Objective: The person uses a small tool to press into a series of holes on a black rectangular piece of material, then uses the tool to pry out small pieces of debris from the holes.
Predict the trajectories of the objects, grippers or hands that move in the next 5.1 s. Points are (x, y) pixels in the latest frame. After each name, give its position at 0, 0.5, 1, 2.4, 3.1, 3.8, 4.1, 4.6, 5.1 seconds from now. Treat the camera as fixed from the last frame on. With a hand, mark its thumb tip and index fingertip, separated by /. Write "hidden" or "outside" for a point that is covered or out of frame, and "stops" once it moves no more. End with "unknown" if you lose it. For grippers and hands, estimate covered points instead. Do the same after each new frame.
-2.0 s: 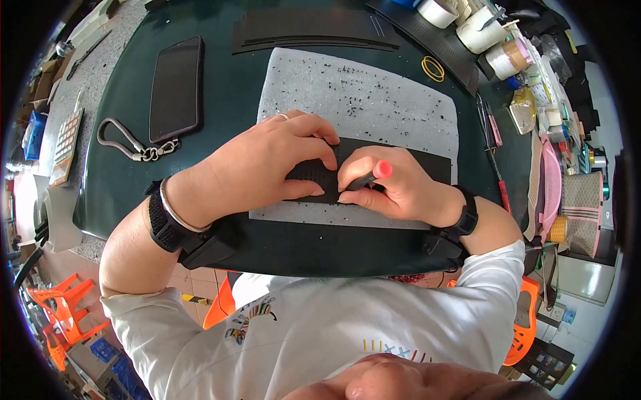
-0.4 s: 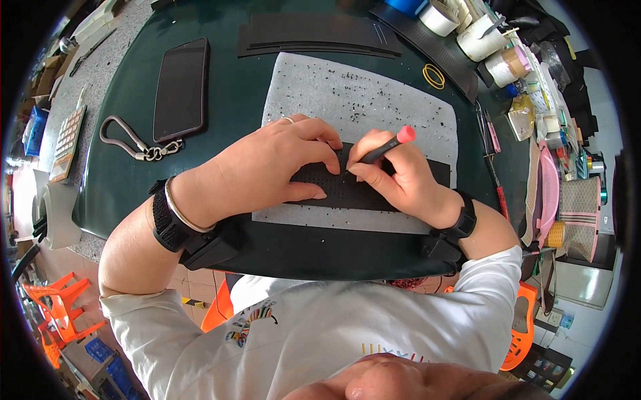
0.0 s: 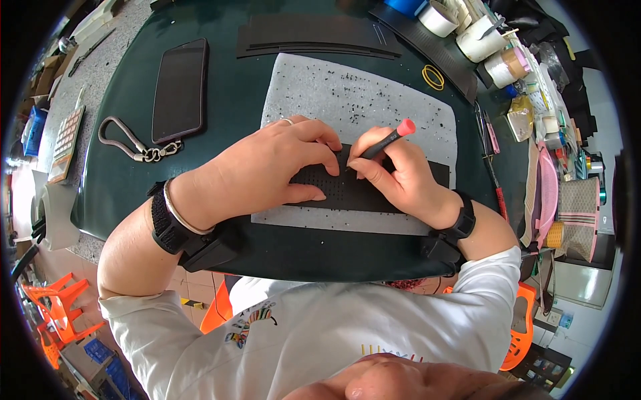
small black screwdriver with red cap: (382, 144) (376, 152) (380, 143) (377, 130) (381, 128) (379, 134) (381, 138) (374, 143) (377, 143)
right hand: (351, 167)/(355, 158) (349, 174)/(350, 166) (351, 164)/(352, 156) (352, 148)/(356, 142) (353, 148)/(359, 141) (352, 154)/(357, 147) (351, 160)/(357, 152) (351, 162)/(356, 157) (349, 163)/(354, 159)

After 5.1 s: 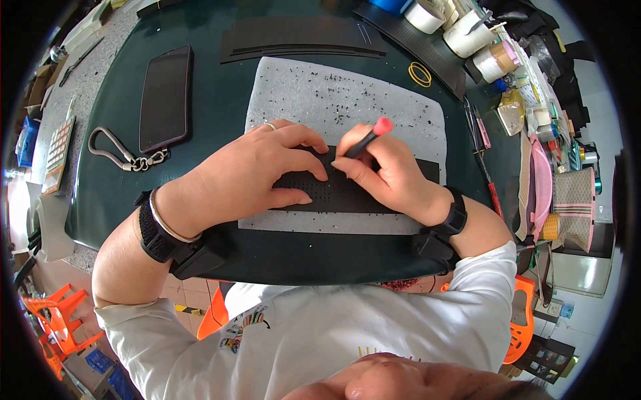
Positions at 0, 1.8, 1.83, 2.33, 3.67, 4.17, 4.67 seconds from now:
small black screwdriver with red cap: (363, 143) (357, 166) (357, 166) (365, 164) (356, 180) (369, 170) (369, 179)
right hand: (336, 165)/(341, 160) (334, 186)/(336, 176) (335, 186)/(337, 176) (338, 187)/(340, 177) (334, 198)/(336, 187) (339, 200)/(341, 187) (340, 202)/(342, 189)

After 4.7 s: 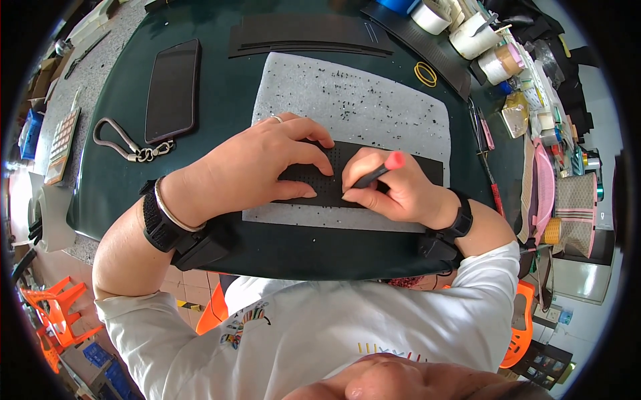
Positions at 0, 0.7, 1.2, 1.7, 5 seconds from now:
small black screwdriver with red cap: (374, 175) (370, 177) (364, 183) (372, 172) (375, 145)
right hand: (345, 198)/(347, 184) (339, 202)/(342, 184) (337, 203)/(333, 181) (341, 197)/(343, 181) (350, 160)/(354, 156)

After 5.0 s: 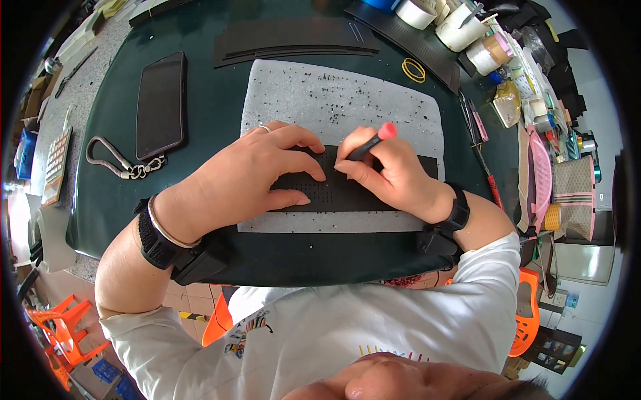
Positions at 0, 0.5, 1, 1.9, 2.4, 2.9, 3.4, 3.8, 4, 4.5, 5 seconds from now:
small black screwdriver with red cap: (366, 146) (370, 146) (366, 142) (367, 128) (364, 127) (377, 127) (371, 125) (364, 137) (371, 131) (372, 132) (362, 139)
right hand: (341, 164)/(344, 159) (342, 168)/(345, 161) (340, 164)/(343, 158) (341, 149)/(343, 141) (341, 148)/(344, 141) (351, 148)/(349, 141) (347, 148)/(346, 142) (341, 155)/(343, 147) (346, 152)/(349, 148) (343, 156)/(346, 150) (341, 159)/(344, 154)

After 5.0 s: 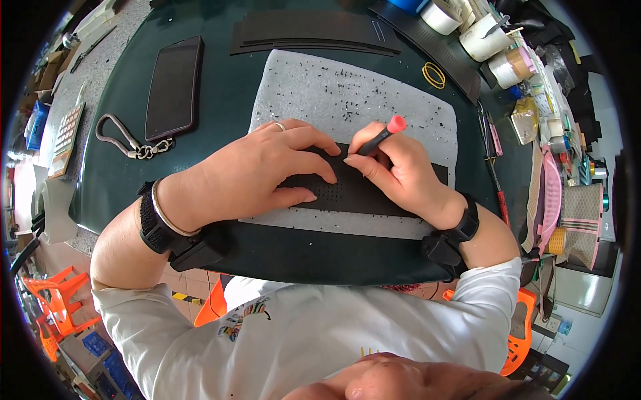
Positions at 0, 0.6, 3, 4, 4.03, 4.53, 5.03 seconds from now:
small black screwdriver with red cap: (376, 140) (382, 140) (370, 160) (370, 171) (373, 166) (371, 178) (377, 170)
right hand: (352, 158)/(355, 153) (352, 159)/(356, 154) (348, 180)/(352, 173) (343, 189)/(352, 178) (345, 189)/(353, 178) (346, 194)/(349, 184) (348, 196)/(347, 182)

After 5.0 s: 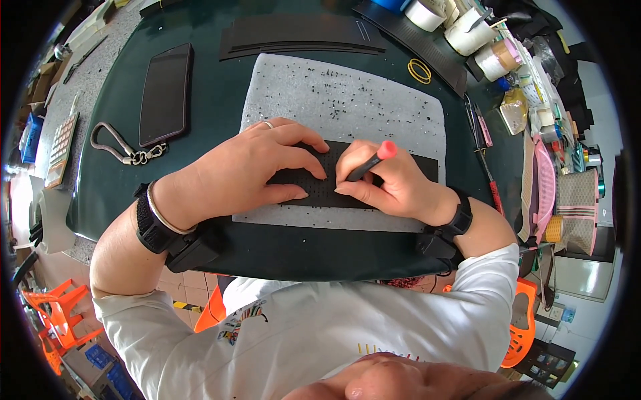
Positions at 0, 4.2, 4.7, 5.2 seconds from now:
right hand: (339, 193)/(337, 178) (345, 194)/(348, 182) (341, 193)/(346, 181) (345, 184)/(350, 173)

